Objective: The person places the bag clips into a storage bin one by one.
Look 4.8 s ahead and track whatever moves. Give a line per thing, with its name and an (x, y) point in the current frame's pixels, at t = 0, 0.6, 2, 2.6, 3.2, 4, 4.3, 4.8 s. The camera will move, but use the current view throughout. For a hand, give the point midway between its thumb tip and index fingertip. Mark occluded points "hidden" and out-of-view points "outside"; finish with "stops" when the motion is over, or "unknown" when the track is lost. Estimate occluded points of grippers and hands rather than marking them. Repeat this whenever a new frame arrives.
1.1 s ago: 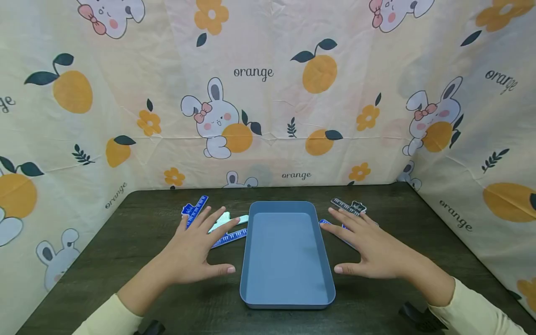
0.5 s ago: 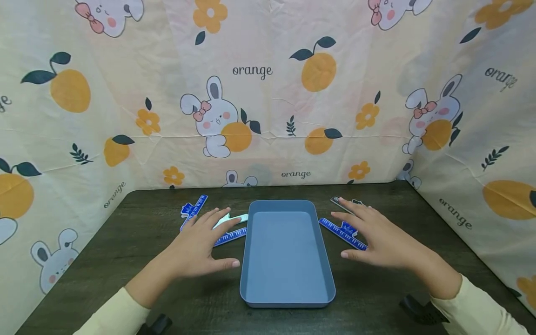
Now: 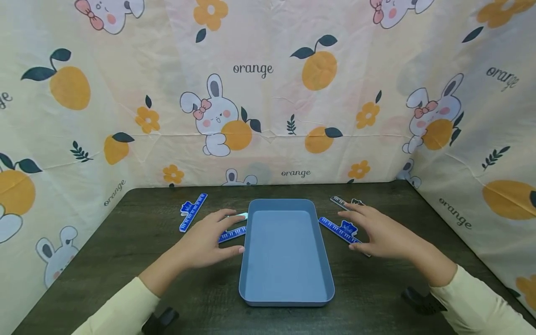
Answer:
blue piano-pattern bag clip: (345, 234) (345, 234) (344, 235) (348, 235) (351, 231) (348, 227) (342, 228) (333, 230)
right hand: (344, 231) (344, 232) (335, 234) (341, 232) (343, 229) (339, 226) (334, 228) (324, 231)

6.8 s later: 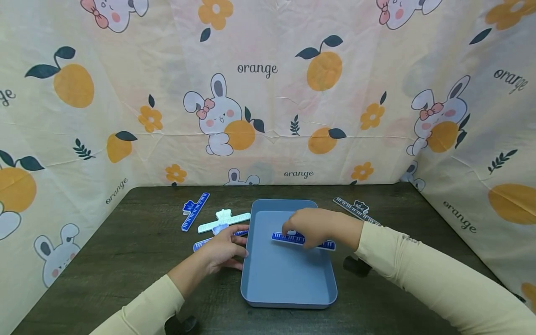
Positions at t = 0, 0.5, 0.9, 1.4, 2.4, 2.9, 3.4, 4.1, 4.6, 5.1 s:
blue piano-pattern bag clip: (303, 240) (296, 238) (291, 234) (293, 228) stops
right hand: (293, 242) (286, 238) (283, 234) (283, 228) (286, 223) (290, 220) (300, 219) (315, 219) (330, 213) (347, 211)

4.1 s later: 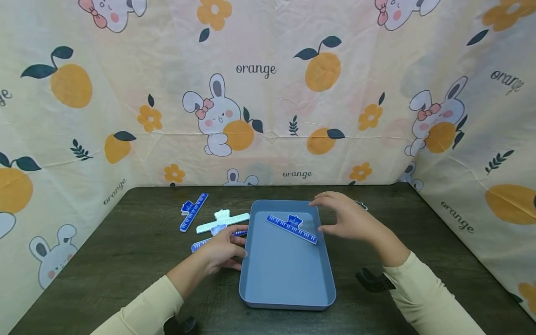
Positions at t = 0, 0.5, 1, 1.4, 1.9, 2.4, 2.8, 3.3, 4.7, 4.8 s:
right hand: (314, 219) (329, 213) (345, 211) (354, 211) (358, 210) (356, 208) (352, 208) (349, 210) (354, 214) (354, 214)

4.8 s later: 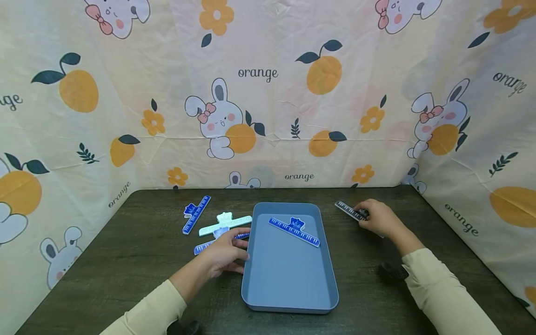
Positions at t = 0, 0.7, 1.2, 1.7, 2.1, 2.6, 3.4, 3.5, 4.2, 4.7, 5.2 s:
black piano-pattern bag clip: (359, 216) (355, 216) (349, 215) (338, 214) (329, 211) (315, 215) (297, 229) (296, 231) (289, 241) (286, 245) (286, 245)
right hand: (357, 216) (355, 217) (348, 216) (337, 215) (326, 212) (311, 216) (293, 230) (292, 232) (286, 239) (283, 244) (286, 244)

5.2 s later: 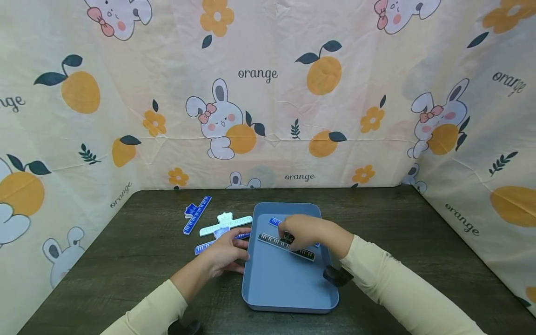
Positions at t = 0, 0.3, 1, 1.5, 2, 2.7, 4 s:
left hand: (250, 245) (250, 245) (251, 247) (248, 247) (241, 247) (224, 247) (226, 236)
right hand: (286, 244) (290, 242) (308, 234) (322, 233) (332, 232) (331, 239) (325, 240)

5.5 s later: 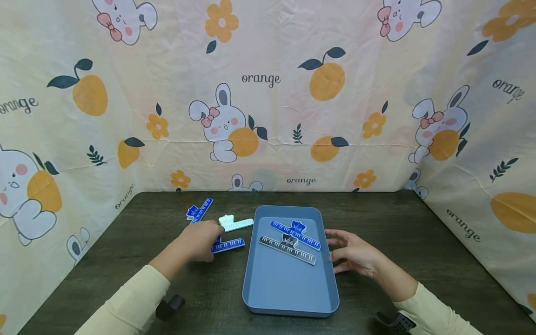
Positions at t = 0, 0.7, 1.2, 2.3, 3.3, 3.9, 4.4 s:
blue piano-pattern bag clip: (218, 247) (216, 236) (232, 233) (280, 246) (296, 270) (296, 275) (295, 275)
left hand: (216, 249) (216, 235) (234, 232) (284, 245) (301, 271) (301, 272) (303, 267)

